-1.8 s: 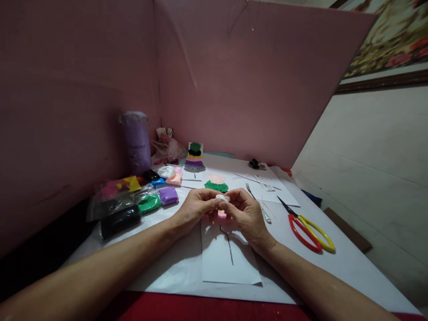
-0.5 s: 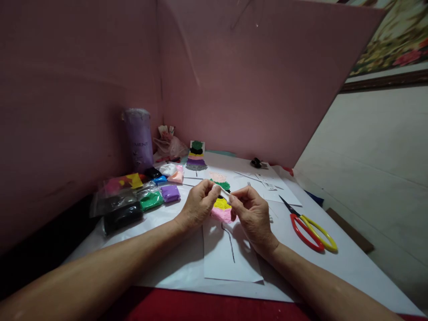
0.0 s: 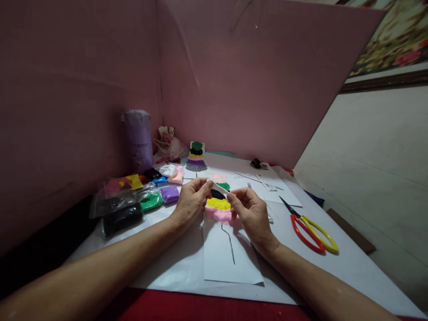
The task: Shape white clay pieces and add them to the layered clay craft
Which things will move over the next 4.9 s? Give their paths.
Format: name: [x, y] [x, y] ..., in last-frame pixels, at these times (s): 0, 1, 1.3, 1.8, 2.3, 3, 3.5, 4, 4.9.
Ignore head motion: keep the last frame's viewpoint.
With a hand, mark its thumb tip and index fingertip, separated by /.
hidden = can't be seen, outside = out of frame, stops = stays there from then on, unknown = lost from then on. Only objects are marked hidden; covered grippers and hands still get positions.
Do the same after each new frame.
left hand: [215, 181]/[213, 190] [228, 194]/[223, 196] [228, 194]/[224, 196] [227, 192]/[221, 199] [212, 181]/[208, 188] [225, 189]/[223, 195] [225, 190]/[220, 201] [225, 192]/[219, 193] [227, 197]/[228, 200]
right hand: [228, 195]/[231, 197] [227, 198]/[230, 194] [224, 199]/[227, 196] [223, 197]/[227, 203] [226, 201]/[230, 205] [221, 203]/[225, 197] [224, 199]/[229, 195] stops

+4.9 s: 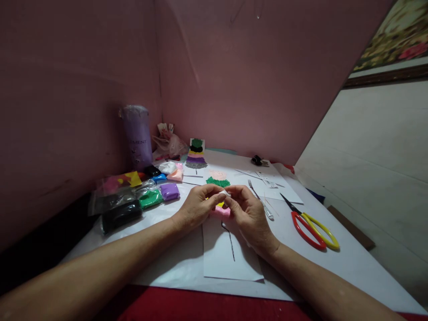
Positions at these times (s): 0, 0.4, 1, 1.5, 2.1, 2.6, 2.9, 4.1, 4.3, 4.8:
left hand: [227, 194]/[228, 197] [225, 192]/[226, 199] [225, 191]/[225, 201] [226, 193]/[225, 201] [225, 193]/[225, 201] [225, 194]/[225, 202] [225, 194]/[225, 203] [226, 192]/[224, 202] [226, 193]/[224, 203] [221, 182]/[215, 197]

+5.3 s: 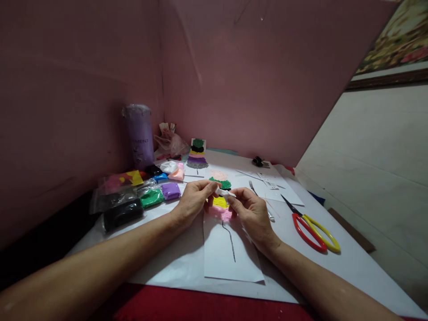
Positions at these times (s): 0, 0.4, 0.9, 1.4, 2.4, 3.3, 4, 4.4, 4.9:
left hand: [222, 181]/[221, 192] [227, 191]/[224, 201] [230, 193]/[223, 202] [217, 180]/[211, 192] [227, 190]/[223, 200] [219, 181]/[211, 195] [231, 196]/[226, 199] [229, 190]/[222, 197] [214, 177]/[209, 186]

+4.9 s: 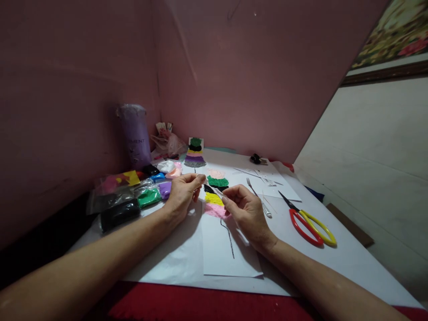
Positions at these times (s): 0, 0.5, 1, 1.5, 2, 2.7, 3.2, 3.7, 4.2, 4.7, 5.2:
white clay piece: [215, 189] [220, 193] [221, 191] [222, 192] [218, 192] [223, 195] [217, 191] [213, 190] [217, 192] [222, 192] [222, 196]
left hand: [209, 174]/[205, 184] [225, 190]/[224, 191] [226, 190]/[220, 196] [226, 191]/[224, 197] [225, 192]/[220, 197] [227, 192]/[221, 198] [219, 181]/[212, 189] [206, 173]/[201, 180] [214, 178]/[209, 182] [221, 185]/[220, 189] [225, 190]/[225, 193]
right hand: [221, 198]/[224, 198] [219, 199]/[223, 194] [219, 197]/[223, 193] [221, 194]/[223, 193] [220, 197]/[221, 198] [220, 196]/[222, 202] [220, 199]/[224, 205] [222, 202]/[226, 207] [220, 198]/[223, 201] [225, 192]/[226, 194] [224, 193]/[224, 196]

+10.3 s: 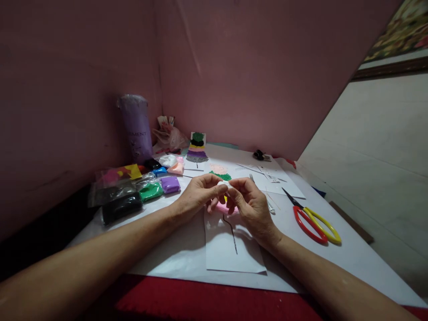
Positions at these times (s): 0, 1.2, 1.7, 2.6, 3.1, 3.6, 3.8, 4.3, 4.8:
left hand: [229, 184]/[225, 190] [231, 183]/[222, 194] [222, 172]/[213, 186] [230, 189]/[227, 195] [228, 186]/[227, 193] [231, 186]/[225, 192] [230, 184]/[223, 191] [207, 168]/[203, 173] [230, 186]/[230, 186]
right hand: [228, 189]/[229, 189] [225, 191]/[225, 194] [227, 192]/[230, 197] [220, 197]/[222, 190] [225, 191]/[224, 191] [224, 193]/[226, 194] [224, 193]/[227, 195] [229, 193]/[231, 193] [227, 189]/[228, 189]

